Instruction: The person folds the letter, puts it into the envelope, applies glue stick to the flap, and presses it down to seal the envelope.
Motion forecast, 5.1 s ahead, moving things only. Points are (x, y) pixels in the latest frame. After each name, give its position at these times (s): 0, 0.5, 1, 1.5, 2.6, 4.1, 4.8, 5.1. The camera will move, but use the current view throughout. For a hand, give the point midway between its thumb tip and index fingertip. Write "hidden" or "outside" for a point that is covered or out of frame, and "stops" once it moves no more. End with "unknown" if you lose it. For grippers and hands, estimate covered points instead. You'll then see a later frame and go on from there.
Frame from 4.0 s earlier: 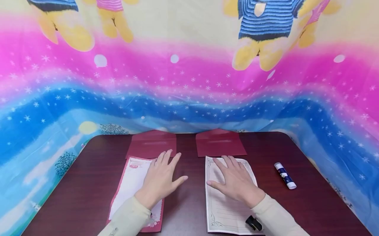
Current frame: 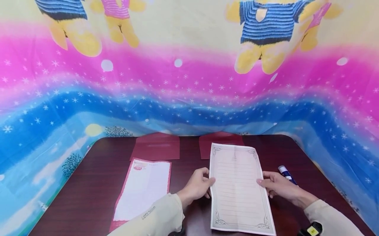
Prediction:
cream letter paper with ornate border: (237, 184) (235, 180) (235, 177) (241, 198) (232, 198) (228, 180) (233, 194) (232, 197)
left hand: (216, 180) (216, 177) (213, 177) (213, 182) (218, 194) (218, 182) (219, 187) (219, 187)

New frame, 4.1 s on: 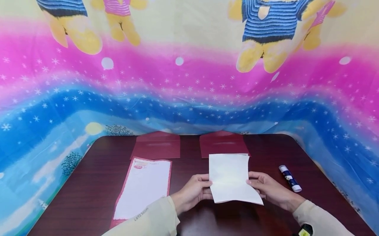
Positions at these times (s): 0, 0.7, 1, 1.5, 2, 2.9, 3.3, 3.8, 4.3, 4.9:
cream letter paper with ornate border: (230, 180) (235, 194) (235, 197) (234, 204) (231, 203) (227, 184) (232, 179) stops
dark red envelope: (224, 144) (224, 144) (224, 144) (224, 144) (224, 144) (224, 144) (224, 144) (224, 144) (220, 147) (217, 151)
left hand: (218, 182) (219, 187) (220, 186) (222, 195) (224, 201) (222, 184) (209, 168) (204, 156) (204, 162) (198, 157)

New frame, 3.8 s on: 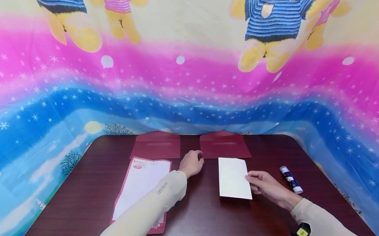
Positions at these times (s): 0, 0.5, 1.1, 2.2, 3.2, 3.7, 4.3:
cream letter paper with ornate border: (235, 178) (235, 178) (233, 177) (237, 174) (241, 168) (239, 168) (241, 165)
dark red envelope: (225, 146) (223, 149) (219, 153) (215, 146) (215, 158) (217, 167) (218, 170)
right hand: (248, 181) (248, 181) (246, 180) (248, 175) (250, 169) stops

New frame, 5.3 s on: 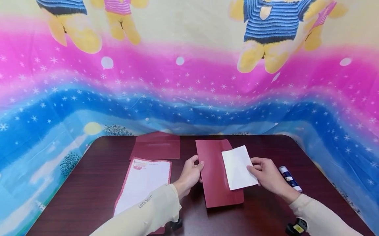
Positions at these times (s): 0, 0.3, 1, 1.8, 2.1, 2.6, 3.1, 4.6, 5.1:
cream letter paper with ornate border: (239, 168) (239, 168) (237, 169) (234, 169) (233, 170) (233, 174) (233, 172) (230, 165) hidden
dark red envelope: (219, 173) (218, 173) (220, 173) (218, 172) (217, 172) (219, 177) (224, 179) (224, 177) (217, 169)
left hand: (207, 160) (206, 161) (205, 164) (203, 162) (202, 162) (205, 166) (213, 173) (217, 182) (211, 173)
right hand: (248, 165) (246, 166) (243, 166) (239, 169) (237, 171) (236, 173) (234, 174) (233, 168) (233, 167)

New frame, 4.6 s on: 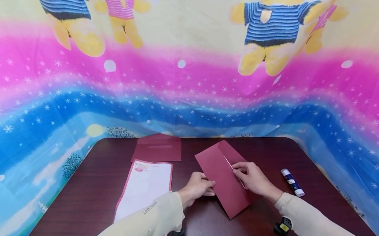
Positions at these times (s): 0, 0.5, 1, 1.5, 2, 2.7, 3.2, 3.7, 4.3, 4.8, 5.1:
dark red envelope: (225, 179) (218, 172) (213, 163) (216, 163) (223, 165) (221, 177) (219, 183) stops
left hand: (218, 184) (212, 176) (209, 173) (215, 173) (197, 160) (196, 180) (194, 188) (195, 188) (202, 184) (216, 188) (224, 193)
right hand: (234, 170) (234, 169) (246, 173) (245, 167) (248, 165) (247, 177) (245, 183) (247, 184) (253, 177) (271, 173) (285, 173)

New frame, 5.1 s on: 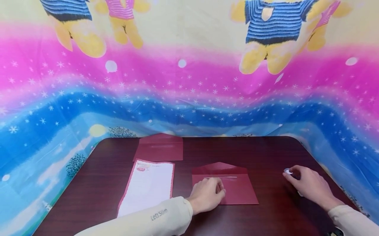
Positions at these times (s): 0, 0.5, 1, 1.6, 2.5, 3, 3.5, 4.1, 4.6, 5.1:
blue and white glue stick: (290, 174) (295, 182) (293, 178) (279, 174) (240, 179) (222, 188) (220, 189) (217, 193) (218, 187) (222, 183)
translucent white glue stick cap: (287, 170) (288, 171) (284, 172) (267, 167) (229, 174) hidden hidden hidden (202, 182) (188, 168)
left hand: (226, 192) (232, 198) (231, 202) (224, 198) (214, 176) (223, 188) (217, 189) (215, 195) (211, 184) (192, 169)
right hand: (288, 173) (302, 182) (302, 185) (285, 177) (246, 181) (224, 190) (219, 193) (217, 197) (221, 191) (226, 186)

